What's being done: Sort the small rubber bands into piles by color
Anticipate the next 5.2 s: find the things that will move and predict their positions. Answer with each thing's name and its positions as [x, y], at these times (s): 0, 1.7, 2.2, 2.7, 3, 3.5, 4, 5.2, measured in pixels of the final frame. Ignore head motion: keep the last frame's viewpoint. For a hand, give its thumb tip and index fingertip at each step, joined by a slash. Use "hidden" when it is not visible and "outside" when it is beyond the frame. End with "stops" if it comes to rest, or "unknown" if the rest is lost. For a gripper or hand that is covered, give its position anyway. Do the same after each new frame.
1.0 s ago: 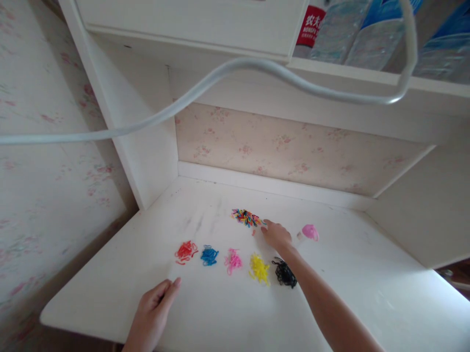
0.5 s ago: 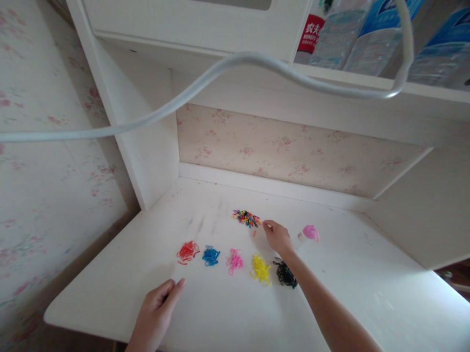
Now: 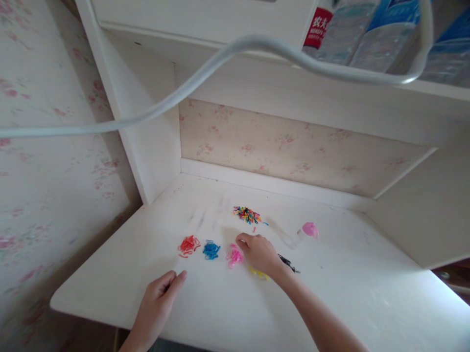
red rubber band: [254, 230] [256, 229] [248, 223] [197, 242] hidden hidden hidden hidden
left hand: [185, 273]/[167, 293] [258, 234]/[254, 232] [249, 223]/[248, 226] [198, 243]/[198, 244] [192, 248]/[190, 245] [183, 267]/[178, 266] [183, 270]/[180, 269] [183, 273]/[184, 270]
right hand: [242, 240]/[239, 244] [316, 307]/[321, 323] unknown

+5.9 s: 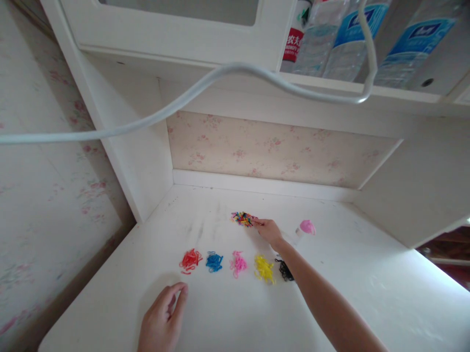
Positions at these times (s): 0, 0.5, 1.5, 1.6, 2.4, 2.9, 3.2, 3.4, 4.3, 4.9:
blue rubber band: hidden hidden [248, 230] [249, 231] [250, 231] [250, 231] [219, 252] [219, 254] hidden hidden
red rubber band: hidden hidden hidden hidden hidden hidden [247, 231] [247, 231] [252, 232] [220, 227]
left hand: [187, 292]/[186, 289] [185, 292]/[184, 289] [187, 294]/[185, 292] [186, 293]/[185, 291] [187, 293]/[186, 289] [187, 294]/[187, 291] [187, 293]/[188, 291] [187, 292]/[188, 291] [250, 239]/[248, 237] [221, 229]/[218, 230]
right hand: [252, 221]/[252, 223] [251, 220]/[250, 225] [251, 230]/[252, 230] [251, 230]/[252, 230] [253, 229]/[252, 229] [250, 231]/[249, 234] [224, 253]/[222, 255] [224, 254]/[221, 258] [307, 304]/[299, 303] [312, 313]/[302, 310]

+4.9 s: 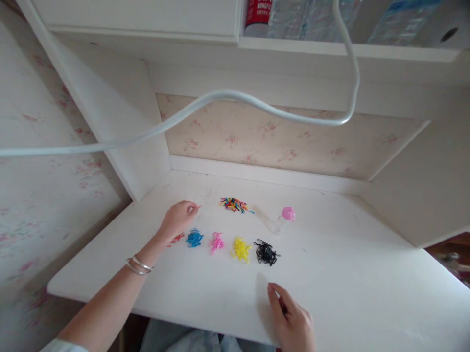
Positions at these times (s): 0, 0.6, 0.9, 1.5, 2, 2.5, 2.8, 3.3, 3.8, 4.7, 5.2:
blue rubber band: [252, 212] [252, 212] [252, 212] [251, 213] [231, 217] [202, 231] hidden hidden hidden hidden hidden
red rubber band: hidden hidden hidden hidden hidden hidden hidden hidden hidden [232, 204] [194, 206]
left hand: [199, 209]/[199, 210] [159, 239]/[158, 237] [158, 259]/[158, 257] [159, 262]/[159, 266] [158, 262]/[159, 265] [157, 263]/[158, 266] [157, 262]/[159, 266] [173, 256]/[177, 257] [226, 217]/[228, 216] [234, 209]/[236, 210] [194, 208]/[196, 208]
right hand: [272, 290]/[268, 288] [266, 290]/[264, 287] [265, 281]/[263, 283] [247, 218]/[253, 213] [229, 217]/[231, 217] [202, 232]/[203, 232] [208, 230]/[207, 232] [276, 269]/[274, 270] stops

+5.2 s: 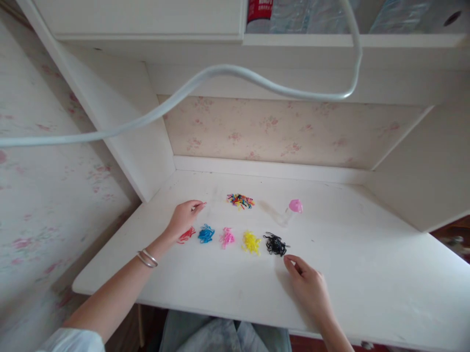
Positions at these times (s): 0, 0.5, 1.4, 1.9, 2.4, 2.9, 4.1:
red rubber band: [203, 203] [222, 200] [188, 225] hidden hidden hidden hidden
yellow rubber band: hidden hidden hidden hidden [244, 208] [247, 206] [252, 245]
left hand: [204, 205]/[205, 206] [224, 201]/[223, 202] [187, 223]/[188, 226] [180, 244]/[183, 241] [178, 251]/[182, 249] [177, 249]/[182, 246] [183, 255]/[188, 251]
right hand: [287, 259]/[284, 261] [286, 259]/[282, 260] [287, 260]/[283, 261] [288, 259]/[286, 259] [244, 213]/[245, 213] [243, 211]/[248, 208] [256, 248]/[254, 247]

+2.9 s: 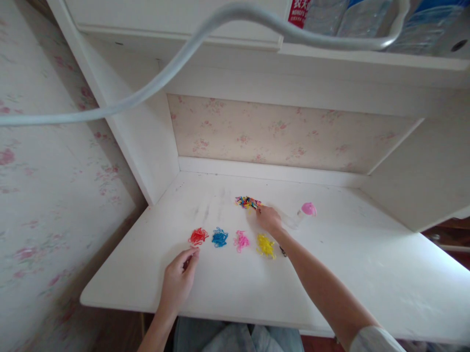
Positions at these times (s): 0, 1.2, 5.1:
yellow rubber band: [258, 209] [272, 248] hidden
left hand: [197, 254]/[199, 251] [203, 260]/[205, 257] [239, 211]/[236, 243]
right hand: [256, 214]/[259, 211] [278, 251]/[272, 251] [289, 274]/[283, 275]

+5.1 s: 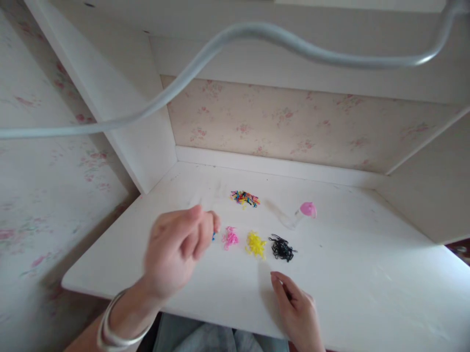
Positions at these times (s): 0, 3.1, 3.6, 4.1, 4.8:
yellow rubber band: hidden [244, 202] [249, 205] [253, 235] [242, 239]
right hand: [275, 280]/[270, 279] [246, 202]/[246, 203] [251, 205]/[249, 211] [259, 235]/[255, 241] [265, 275]/[258, 270]

